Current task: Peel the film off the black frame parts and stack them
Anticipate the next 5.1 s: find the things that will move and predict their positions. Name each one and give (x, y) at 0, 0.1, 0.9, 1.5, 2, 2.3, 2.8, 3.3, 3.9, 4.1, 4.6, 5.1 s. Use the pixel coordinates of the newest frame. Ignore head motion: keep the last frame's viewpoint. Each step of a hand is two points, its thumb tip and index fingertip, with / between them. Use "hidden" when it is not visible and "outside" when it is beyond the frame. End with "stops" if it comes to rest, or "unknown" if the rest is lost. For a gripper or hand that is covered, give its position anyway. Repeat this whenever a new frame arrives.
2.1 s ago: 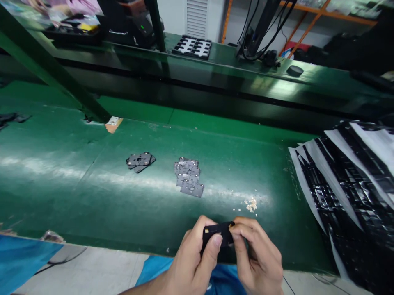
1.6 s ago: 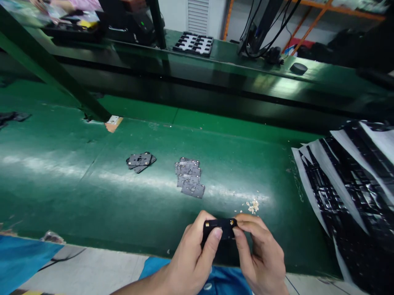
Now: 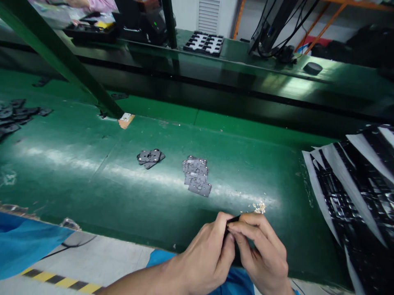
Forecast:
black plastic frame part: (236, 225) (237, 223) (236, 221) (237, 221) (235, 221) (232, 223) (222, 215) (226, 219) (229, 224) (226, 224) (223, 223) (220, 226)
left hand: (231, 235)/(238, 230) (232, 238)/(240, 229) (233, 238)/(240, 223) (233, 237)/(241, 226) (232, 236)/(239, 229) (226, 228)/(231, 230) (215, 211)/(219, 225) (217, 217)/(223, 230) (218, 222)/(222, 234) (218, 222)/(219, 235) (213, 214)/(214, 231) (210, 210)/(211, 229)
right hand: (239, 226)/(230, 228) (239, 228)/(229, 229) (238, 230)/(227, 231) (238, 231)/(227, 229) (237, 230)/(227, 231) (258, 226)/(256, 232) (256, 208)/(256, 208) (239, 215)/(232, 212) (240, 215)/(237, 225) (239, 215)/(235, 224) (232, 217)/(229, 222) (230, 226)/(226, 226)

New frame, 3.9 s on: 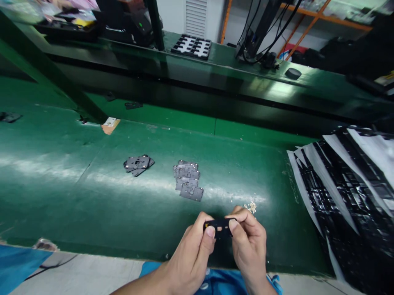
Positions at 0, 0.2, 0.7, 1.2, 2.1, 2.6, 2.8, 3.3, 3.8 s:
black plastic frame part: (220, 228) (217, 228) (213, 227) (210, 230) (208, 230) (202, 225) (202, 225) (191, 200) (190, 194)
left hand: (210, 227)/(214, 238) (210, 227)/(211, 240) (204, 219)/(206, 237) (202, 215)/(204, 234) (201, 218)/(198, 236) (197, 212)/(194, 233) (196, 214)/(194, 235) (187, 199)/(187, 197) (184, 196)/(182, 190)
right hand: (231, 218)/(228, 228) (230, 218)/(227, 227) (224, 220)/(221, 226) (222, 229)/(218, 230) (220, 220)/(217, 220) (213, 222)/(211, 223) (213, 218)/(210, 223) (199, 205)/(200, 196) (199, 200)/(196, 190)

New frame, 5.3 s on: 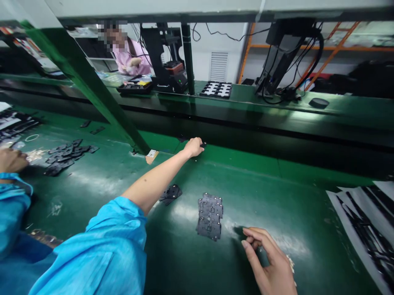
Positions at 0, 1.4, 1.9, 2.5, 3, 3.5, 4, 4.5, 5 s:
black plastic frame part: (203, 145) outside outside outside outside (272, 283) outside outside outside
left hand: (207, 148)/(205, 145) outside outside (269, 292)/outside (269, 294)/outside (256, 272)/(240, 278) (263, 279)/(264, 291) (267, 292)/(275, 294) (267, 293)/outside
right hand: (248, 241)/(245, 234) (278, 291)/(269, 286) (282, 286)/(272, 288) (283, 285)/(274, 284) (281, 282)/(271, 283) (316, 278)/(313, 277) (278, 281)/(270, 282) (271, 281)/(260, 288) (274, 286)/(262, 291)

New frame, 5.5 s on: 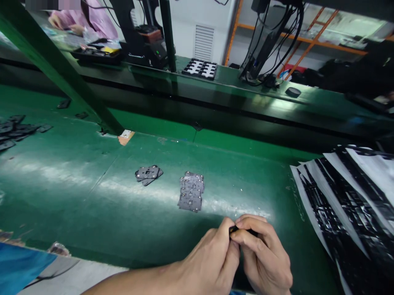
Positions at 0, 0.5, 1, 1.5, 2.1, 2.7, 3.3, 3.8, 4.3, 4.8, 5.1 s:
black plastic frame part: (243, 233) (231, 226) (235, 226) (235, 232) (226, 235) (218, 233) (218, 235) (214, 237) (214, 233) (212, 235) (207, 234)
left hand: (237, 241)/(243, 242) (227, 222)/(222, 238) (230, 223)/(230, 241) (228, 231)/(225, 248) (218, 228)/(216, 246) (209, 220)/(210, 240) (208, 223)/(211, 243) (205, 218)/(206, 241) (204, 221)/(204, 240) (203, 222)/(200, 244) (203, 232)/(201, 243)
right hand: (242, 233)/(231, 238) (267, 222)/(271, 221) (248, 226)/(241, 216) (247, 226)/(241, 229) (237, 229)/(233, 235) (230, 230)/(227, 233) (230, 229)/(225, 229) (223, 240)/(220, 238) (226, 229)/(222, 225) (222, 227)/(217, 229) (217, 224)/(214, 231)

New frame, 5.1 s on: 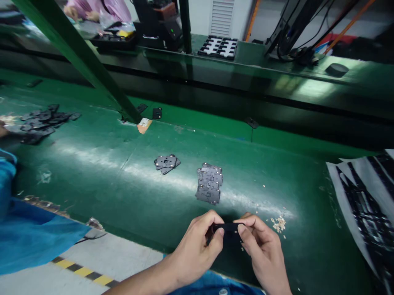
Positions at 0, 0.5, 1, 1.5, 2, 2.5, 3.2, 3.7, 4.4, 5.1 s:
black plastic frame part: (228, 230) (204, 190) (210, 193) (212, 184) (205, 193) stops
black plastic frame part: (252, 123) (252, 123) (267, 121) (269, 122) (302, 270) (277, 259) (268, 255) (267, 253) (254, 234) (251, 237)
left hand: (223, 227)/(221, 238) (200, 198)/(202, 184) (205, 202)/(216, 173) (207, 193)/(218, 172) (262, 217)/(247, 224) (262, 243)/(249, 247) (258, 236)/(243, 248) (257, 237)/(242, 248) (249, 226)/(239, 236) (235, 214)/(230, 233)
right hand: (239, 222)/(235, 227) (250, 187)/(247, 180) (263, 122)/(268, 117) (261, 125)/(262, 124) (291, 237)/(271, 220) (269, 239)/(271, 238) (268, 241)/(265, 236) (270, 239)/(263, 237) (276, 235)/(278, 227) (256, 239)/(267, 233)

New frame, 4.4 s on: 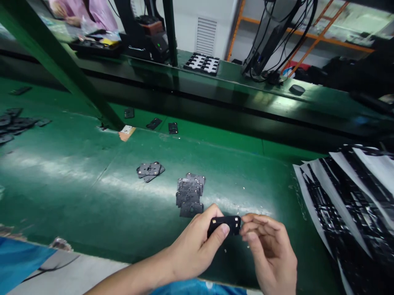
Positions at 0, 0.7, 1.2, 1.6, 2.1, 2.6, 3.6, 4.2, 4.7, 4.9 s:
black plastic frame part: (225, 225) (221, 227) (222, 226) (226, 223) (228, 221) (244, 214) (239, 213) (240, 218) (239, 220) (234, 222)
left hand: (227, 224)/(219, 235) (214, 214)/(211, 233) (215, 215)/(213, 233) (219, 221)/(216, 230) (219, 212)/(215, 226) (217, 226)/(218, 228) (225, 215)/(223, 230) (225, 219)/(220, 233) (226, 221)/(220, 236) (223, 219)/(217, 236)
right hand: (251, 230)/(252, 223) (234, 236)/(243, 229) (234, 234)/(242, 225) (237, 229)/(244, 220) (236, 228)/(242, 219) (249, 217)/(250, 206) (245, 214)/(242, 204) (244, 213)/(240, 211) (244, 214)/(241, 219) (242, 214)/(239, 221)

